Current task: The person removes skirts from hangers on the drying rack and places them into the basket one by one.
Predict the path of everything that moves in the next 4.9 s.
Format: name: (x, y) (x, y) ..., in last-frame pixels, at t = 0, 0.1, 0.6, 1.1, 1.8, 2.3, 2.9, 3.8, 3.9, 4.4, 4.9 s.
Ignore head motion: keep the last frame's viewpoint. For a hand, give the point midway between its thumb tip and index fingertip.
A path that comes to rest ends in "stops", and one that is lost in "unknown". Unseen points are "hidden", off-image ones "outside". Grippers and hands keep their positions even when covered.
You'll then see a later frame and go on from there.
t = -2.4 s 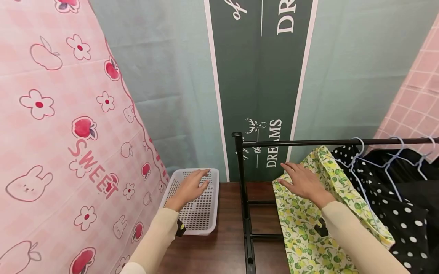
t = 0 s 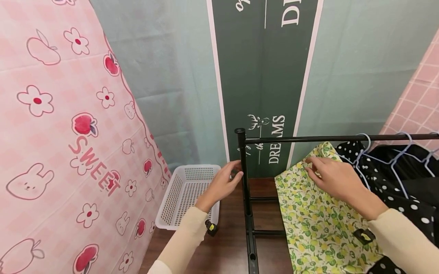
light blue hanger: (357, 162) (357, 162) (357, 162) (357, 162) (357, 162) (357, 162) (354, 160) (353, 160) (352, 160) (345, 159) (342, 158)
right hand: (314, 168) (318, 167) (336, 164) (349, 166) (367, 171) (368, 173) (367, 168) (365, 166) (364, 165) (360, 163) (358, 161)

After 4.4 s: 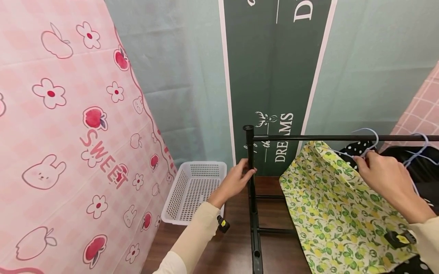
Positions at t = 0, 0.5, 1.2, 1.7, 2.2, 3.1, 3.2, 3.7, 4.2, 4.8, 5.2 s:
light blue hanger: (361, 158) (359, 157) (355, 158) (355, 160) (355, 162) (349, 165) (349, 165) (347, 167) (340, 169) (337, 170) (332, 169)
left hand: (260, 167) (260, 167) (259, 167) (259, 167) (258, 166) (255, 171) (256, 171) (258, 171) (262, 173) (267, 174) (264, 176)
right hand: (371, 164) (370, 162) (368, 161) (369, 163) (366, 164) (362, 166) (361, 166) (360, 167) (352, 169) (347, 168) (340, 166)

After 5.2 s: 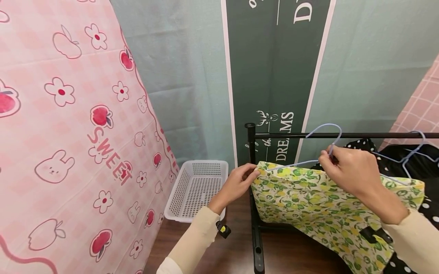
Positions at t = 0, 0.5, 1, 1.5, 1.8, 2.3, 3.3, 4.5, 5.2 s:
lemon-print skirt: (333, 207) (327, 207) (320, 207) (317, 207) (317, 209) (316, 209) (317, 208) (316, 209) (315, 211)
light blue hanger: (327, 160) (322, 159) (317, 158) (317, 159) (317, 161) (318, 161) (319, 160) (324, 160) (324, 160)
left hand: (265, 173) (260, 175) (256, 172) (253, 173) (252, 174) (251, 174) (252, 176) (247, 177) (244, 178)
right hand: (338, 162) (332, 160) (327, 159) (325, 161) (326, 162) (326, 163) (326, 159) (329, 158) (330, 156)

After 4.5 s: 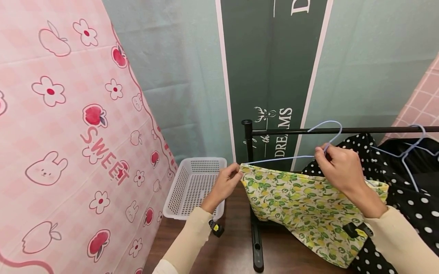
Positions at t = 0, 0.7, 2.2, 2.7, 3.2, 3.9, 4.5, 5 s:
lemon-print skirt: (314, 207) (313, 209) (261, 220) (259, 218) (256, 215) (254, 213) stops
light blue hanger: (322, 158) (323, 158) (323, 159) (324, 162) (326, 164) (329, 166) (325, 163) (321, 161)
left hand: (245, 175) (242, 176) (239, 168) (237, 167) (233, 163) (232, 159) (233, 158) (233, 155)
right hand: (327, 156) (328, 154) (327, 148) (328, 152) (332, 155) (336, 160) (333, 160) (329, 157)

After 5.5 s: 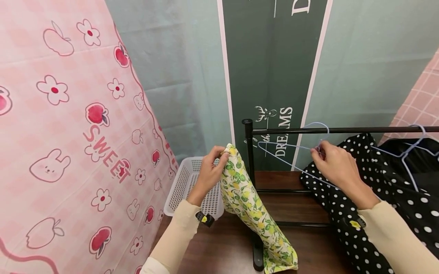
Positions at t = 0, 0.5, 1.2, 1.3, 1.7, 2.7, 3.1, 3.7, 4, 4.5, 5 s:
lemon-print skirt: (252, 209) (253, 209) (252, 209) (252, 209) (253, 208) (252, 208) (251, 206) (238, 196) (230, 189) (215, 185) (199, 166)
light blue hanger: (316, 157) (313, 158) (308, 158) (307, 158) (306, 159) (305, 161) (300, 161) (294, 161) stops
left hand: (231, 154) (233, 155) (233, 155) (233, 155) (233, 156) (234, 154) (231, 150) (221, 139) (212, 132) (194, 121) (177, 113)
right hand: (324, 153) (320, 153) (316, 157) (315, 158) (314, 158) (317, 150) (314, 150) (310, 155) (301, 160) (295, 164) (289, 165)

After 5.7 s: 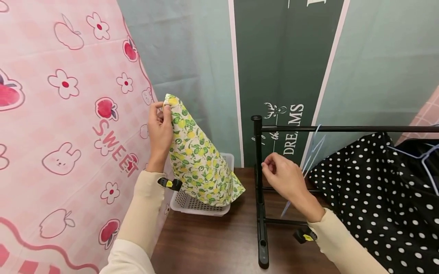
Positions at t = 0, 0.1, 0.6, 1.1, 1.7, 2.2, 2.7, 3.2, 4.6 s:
lemon-print skirt: (198, 160) (197, 160) (191, 160) (187, 158) (184, 156) (182, 153) (187, 157) (196, 171) (211, 186)
left hand: (171, 104) (169, 103) (163, 103) (164, 103) (163, 103) (165, 104) (174, 114) (186, 124) (216, 160)
right hand: (271, 166) (264, 167) (230, 168) (210, 163) (206, 165) (202, 162) (205, 165) (211, 178) (223, 185)

